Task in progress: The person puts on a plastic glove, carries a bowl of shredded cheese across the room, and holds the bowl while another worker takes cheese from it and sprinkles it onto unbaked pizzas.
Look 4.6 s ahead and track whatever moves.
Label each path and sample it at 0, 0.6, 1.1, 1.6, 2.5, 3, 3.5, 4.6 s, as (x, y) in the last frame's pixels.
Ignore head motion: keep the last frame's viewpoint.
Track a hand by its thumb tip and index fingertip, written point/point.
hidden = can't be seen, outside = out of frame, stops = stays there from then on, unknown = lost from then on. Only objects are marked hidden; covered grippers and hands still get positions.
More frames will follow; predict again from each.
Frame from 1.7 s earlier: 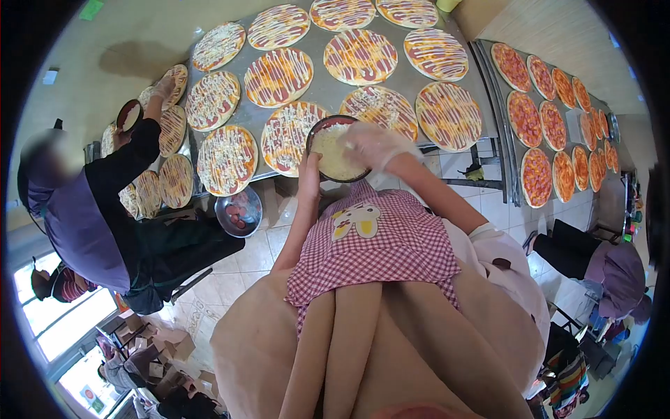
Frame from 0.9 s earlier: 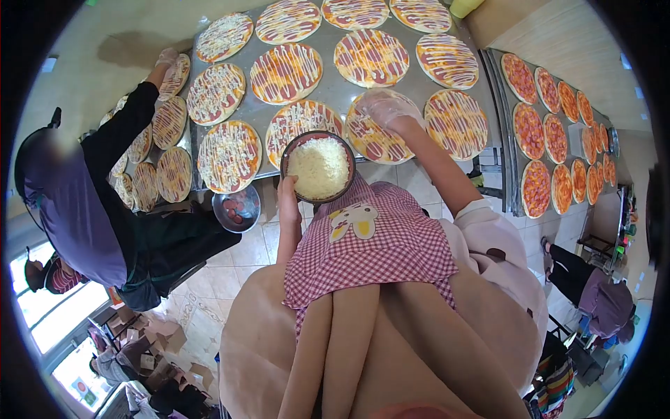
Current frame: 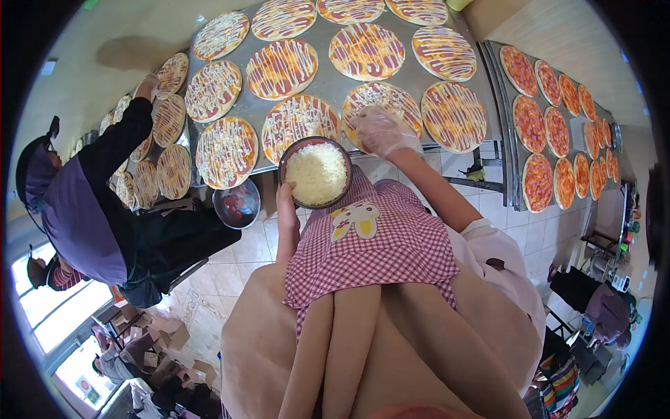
dark red bowl of shredded cheese: (315, 173) (298, 178) (318, 157) (351, 155) (326, 159) (349, 151) (349, 147) (336, 161)
left hand: (288, 183)/(295, 179) (273, 192)/(280, 187) (291, 165)/(296, 159) (324, 156)/(329, 158) (299, 167)/(303, 164) (322, 156)/(322, 147) (321, 150)/(326, 151) (307, 168)/(314, 167)
right hand: (362, 131)/(357, 124) (344, 135)/(346, 130) (379, 120)/(377, 115) (353, 163)/(350, 155) (375, 146)/(370, 145) (373, 146)/(366, 135) (389, 126)/(384, 121) (389, 142)/(385, 136)

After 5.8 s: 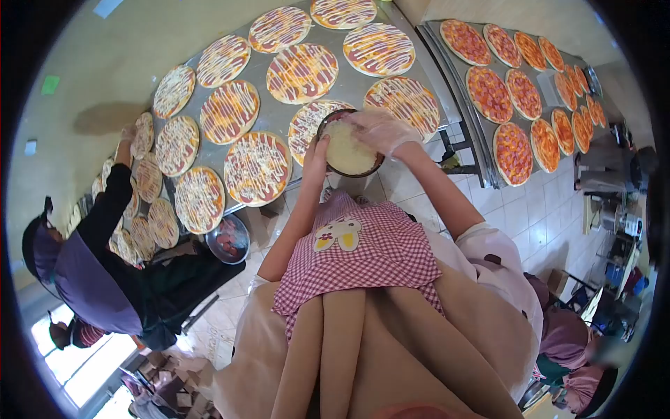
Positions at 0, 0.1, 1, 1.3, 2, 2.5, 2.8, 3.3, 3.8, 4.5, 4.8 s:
dark red bowl of shredded cheese: (351, 144) (352, 137) (346, 150) (347, 169) (361, 158) (379, 144) (362, 151) (350, 164) (373, 155) (360, 126) (346, 145)
left hand: (324, 137)/(326, 133) (327, 131)/(328, 132) (317, 155)/(320, 152) (324, 181)/(325, 172) (337, 166)/(334, 159) (353, 143)/(352, 139) (338, 153)/(339, 151) (326, 173)/(326, 167) (349, 158)/(347, 153) (334, 130)/(336, 129) (320, 153)/(320, 146)
right hand: (352, 135)/(350, 122) (343, 147)/(342, 130) (397, 80)/(399, 77) (378, 92)/(375, 91) (396, 115)/(390, 113) (377, 160)/(374, 149) (396, 106)/(390, 104) (389, 127)/(384, 124) (412, 115)/(403, 106) (396, 101)/(391, 98) (413, 86)/(409, 84)

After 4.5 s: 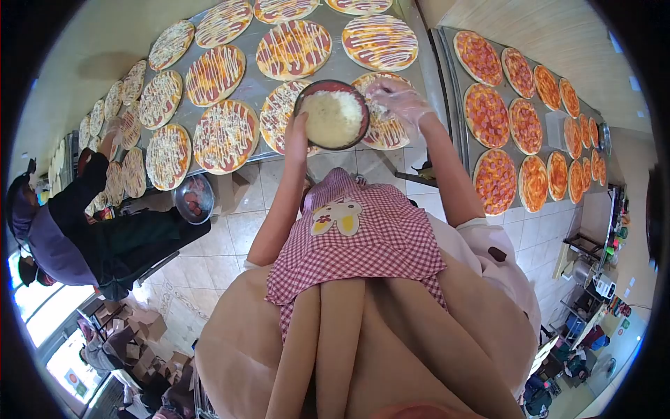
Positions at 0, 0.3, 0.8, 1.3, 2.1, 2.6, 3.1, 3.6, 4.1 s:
dark red bowl of shredded cheese: (332, 115) (310, 132) (321, 147) (338, 149) (327, 140) (345, 137) (366, 115) (306, 100) (287, 100)
left hand: (302, 114)/(307, 113) (280, 135)/(285, 127) (293, 147)/(298, 141) (311, 147)/(314, 142) (298, 140)/(305, 134) (316, 132)/(318, 128) (336, 110)/(342, 108) (273, 95)/(283, 92) (255, 94)/(264, 98)
right hand: (372, 97)/(369, 93) (401, 86)/(399, 83) (406, 116)/(403, 110) (399, 124)/(392, 114) (406, 111)/(401, 108) (348, 125)/(340, 107) (364, 125)/(359, 116) (395, 25)/(392, 20) (360, 13)/(358, 14)

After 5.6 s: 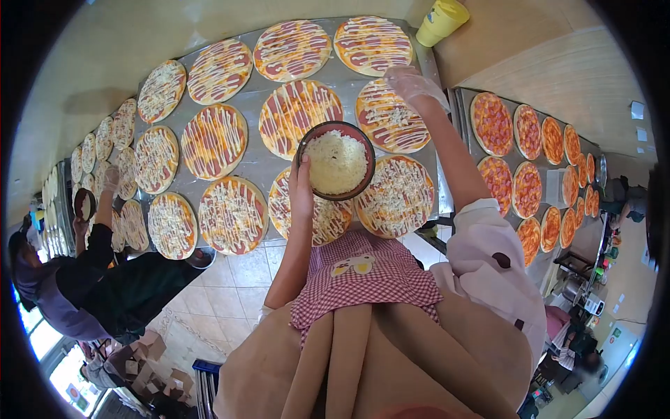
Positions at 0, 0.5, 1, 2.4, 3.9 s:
dark red bowl of shredded cheese: (336, 161) (326, 164) (333, 162) (346, 147) (384, 146)
left hand: (304, 157)/(308, 149) (295, 159)/(297, 150) (303, 156)/(303, 147) (314, 140)/(316, 135) (360, 133)/(352, 130)
right hand: (394, 81)/(389, 79) (383, 125)/(377, 122) (381, 116)/(373, 112) (405, 129)/(394, 125) (395, 157)/(395, 151)

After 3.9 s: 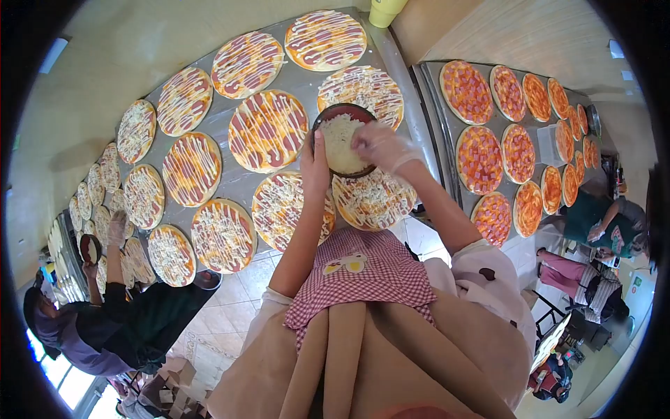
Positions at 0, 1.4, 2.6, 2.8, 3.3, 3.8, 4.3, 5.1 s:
dark red bowl of shredded cheese: (348, 140) (303, 158) (238, 186) (222, 207) (216, 223) (230, 201) (225, 207) (224, 227)
left hand: (317, 133)/(313, 131) (269, 156)/(275, 147) (207, 197)/(215, 184) (193, 217)/(201, 203) (188, 235)/(196, 220) (203, 210)/(206, 199) (197, 221)/(206, 207) (198, 241)/(204, 226)
right hand: (360, 149)/(359, 143) (377, 73)/(377, 69) (261, 129)/(261, 123) (259, 105)/(256, 102) (229, 133)/(230, 131) (235, 199)/(226, 191) (245, 140)/(243, 141) (260, 160)/(254, 159)

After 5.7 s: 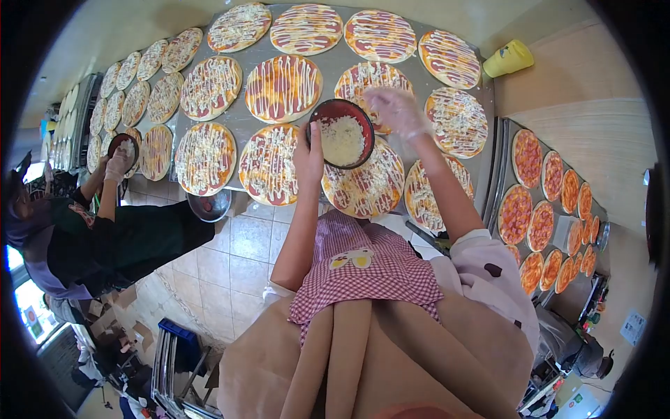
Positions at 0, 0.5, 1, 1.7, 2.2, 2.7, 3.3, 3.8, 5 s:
dark red bowl of shredded cheese: (340, 134) (334, 129) (319, 128) (357, 128) (343, 130) (334, 136) (316, 140) (236, 130) (191, 139)
left hand: (312, 126)/(309, 122) (304, 121)/(304, 119) (289, 120)/(290, 119) (335, 112)/(328, 111) (312, 121)/(312, 118) (303, 128)/(302, 125) (286, 130)/(287, 127) (207, 125)/(219, 121) (166, 137)/(179, 135)
right hand: (374, 102)/(368, 94) (356, 108)/(354, 101) (399, 82)/(392, 79) (378, 125)/(372, 115) (398, 85)/(397, 86) (394, 110)/(388, 106) (326, 131)/(320, 117) (237, 124)/(241, 118) (243, 81)/(244, 77)

